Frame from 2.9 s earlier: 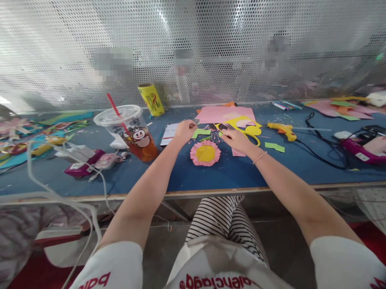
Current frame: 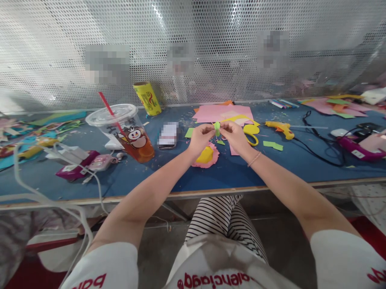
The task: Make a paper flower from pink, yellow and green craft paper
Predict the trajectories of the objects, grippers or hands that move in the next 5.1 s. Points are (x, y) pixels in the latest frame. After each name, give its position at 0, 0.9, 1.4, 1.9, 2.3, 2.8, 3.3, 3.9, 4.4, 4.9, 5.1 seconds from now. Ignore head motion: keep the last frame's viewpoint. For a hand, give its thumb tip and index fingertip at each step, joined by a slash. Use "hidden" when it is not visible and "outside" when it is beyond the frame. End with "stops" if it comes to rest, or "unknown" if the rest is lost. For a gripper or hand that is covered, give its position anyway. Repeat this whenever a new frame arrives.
yellow hot glue gun: (280, 128) (280, 128) (280, 128) (280, 128) (280, 128) (279, 124) (283, 126) (252, 109) (240, 116) (244, 112) (245, 113)
green paper leaf: (217, 128) (217, 128) (216, 130) (219, 132) (220, 131) (218, 132) (214, 130) (204, 129) stops
left hand: (217, 132)/(217, 130) (218, 131)/(217, 130) (215, 133)/(215, 128) (218, 134)/(217, 127) (222, 135)/(218, 134) (217, 136)/(220, 130) (214, 136)/(215, 133) (206, 126)/(203, 126) stops
right hand: (219, 130)/(220, 128) (219, 131)/(220, 128) (218, 134)/(219, 128) (219, 135)/(219, 133) (219, 133)/(219, 131) (273, 122)/(277, 123) (280, 130)/(283, 128) (244, 121)/(252, 114) (239, 126)/(245, 118) (242, 124)/(248, 116) (242, 123)/(249, 115)

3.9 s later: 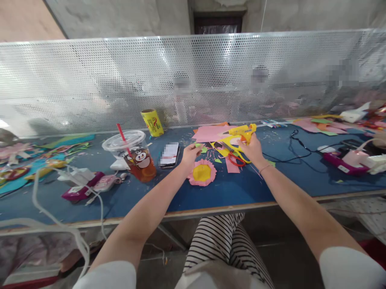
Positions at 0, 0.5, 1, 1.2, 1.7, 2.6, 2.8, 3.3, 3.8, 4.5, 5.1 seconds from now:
yellow hot glue gun: (242, 132) (233, 137) (236, 135) (237, 135) (230, 139) (227, 140) (227, 140) (235, 136) (248, 140) (267, 145) (267, 145)
green paper leaf: (203, 149) (204, 150) (205, 147) (204, 147) (207, 149) (208, 149) (208, 149) (206, 148) (208, 151) (215, 153) (225, 149)
left hand: (204, 147)/(202, 147) (205, 147)/(202, 146) (204, 145)/(202, 145) (203, 145)/(200, 145) (207, 147)/(205, 147) (207, 147)/(205, 148) (207, 147)/(205, 147) (205, 147)/(204, 146) (207, 150)/(206, 146) (211, 155)/(213, 147) (199, 161)/(199, 161)
right hand: (238, 141)/(245, 135) (234, 146)/(239, 138) (236, 143)/(241, 136) (236, 143)/(242, 136) (233, 146)/(237, 139) (233, 147)/(237, 142) (232, 147)/(236, 142) (237, 144)/(244, 136) unknown

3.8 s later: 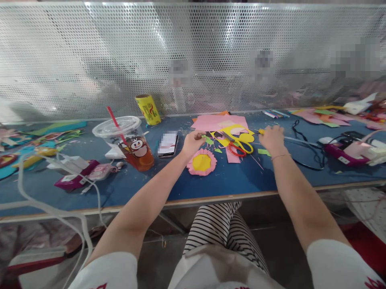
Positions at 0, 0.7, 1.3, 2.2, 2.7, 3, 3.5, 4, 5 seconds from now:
pink and yellow paper flower: (201, 163) (201, 163) (201, 162) (209, 132) (214, 144) (212, 146) stops
yellow hot glue gun: (250, 129) (270, 135) stops
green paper leaf: (208, 140) (215, 142) (225, 139) (237, 128) (235, 131) (231, 134) (226, 139) stops
left hand: (206, 140)/(206, 135) (211, 145)/(213, 136) (198, 151)/(198, 151) (201, 132)/(200, 129) (209, 139)/(207, 137) (208, 139)/(207, 139) (206, 137)/(204, 139) (208, 138)/(206, 137) (209, 139)/(207, 138)

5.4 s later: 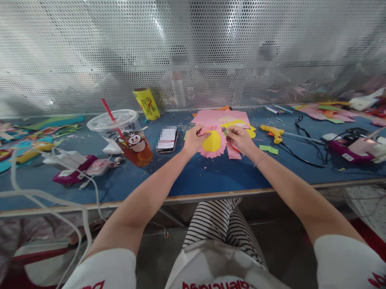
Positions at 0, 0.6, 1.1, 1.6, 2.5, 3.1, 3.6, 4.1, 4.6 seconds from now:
pink and yellow paper flower: (212, 141) (214, 135) (217, 130) (218, 130) (215, 131) (206, 150) stops
yellow hot glue gun: (273, 131) (273, 131) (273, 131) (273, 131) (273, 131) (271, 130) (260, 116) (236, 128) (234, 132)
green paper leaf: (228, 134) (231, 135) (233, 138) (233, 139) (227, 136) (216, 146) stops
left hand: (209, 134)/(206, 134) (208, 136)/(211, 135) (205, 136)/(211, 139) (206, 135)/(212, 139) (206, 137)/(208, 140) (207, 155)/(209, 155) (213, 147)/(213, 145) stops
right hand: (226, 133)/(227, 132) (229, 134)/(229, 132) (233, 138)/(228, 134) (232, 138)/(227, 137) (232, 137)/(225, 129) (268, 136)/(270, 136) (258, 127)/(262, 125) (236, 135)/(244, 130) (236, 139)/(242, 131)

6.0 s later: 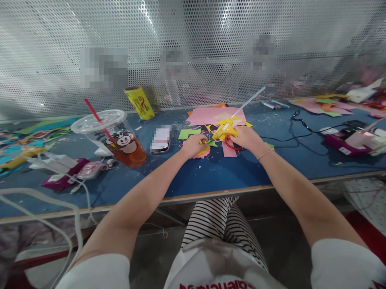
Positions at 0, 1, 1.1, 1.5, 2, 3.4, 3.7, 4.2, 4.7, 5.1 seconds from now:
yellow hot glue gun: (226, 130) (226, 130) (226, 130) (228, 129) (254, 116) (263, 118) (263, 118) (262, 118) (261, 120) (268, 117)
left hand: (207, 146)/(208, 143) (207, 146)/(207, 143) (207, 146)/(207, 143) (207, 146)/(208, 143) (208, 145)/(208, 145) (207, 142)/(209, 144) (207, 145)/(209, 148) (206, 146)/(211, 146) (208, 147)/(210, 147) (211, 158)/(210, 141)
right hand: (230, 136)/(233, 132) (231, 137)/(233, 132) (231, 137)/(233, 133) (232, 138)/(237, 130) (252, 125)/(261, 124) (260, 126)/(268, 125) (260, 126)/(267, 126) (260, 126)/(267, 126) (259, 128)/(268, 126) (263, 124)/(272, 126)

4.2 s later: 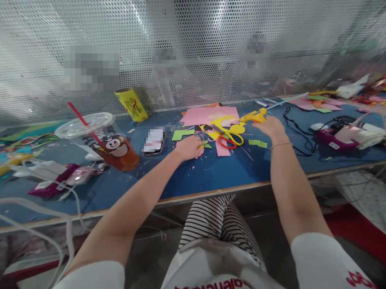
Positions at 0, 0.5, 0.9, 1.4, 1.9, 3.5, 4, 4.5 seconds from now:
pink and yellow paper flower: (196, 150) (197, 150) (197, 149) (195, 148) (184, 131) (189, 166) stops
green paper leaf: (206, 142) (205, 143) (204, 142) (202, 144) hidden (206, 160) stops
green paper leaf: (208, 146) (208, 146) (208, 146) (208, 146) (208, 146) (208, 146) (207, 149) (202, 134)
left hand: (200, 147)/(205, 146) (201, 147)/(204, 148) (204, 158)/(204, 141) (200, 154)/(202, 146) (186, 133)/(190, 129) (203, 147)/(207, 146) (207, 150)/(207, 151) (201, 140)/(202, 138)

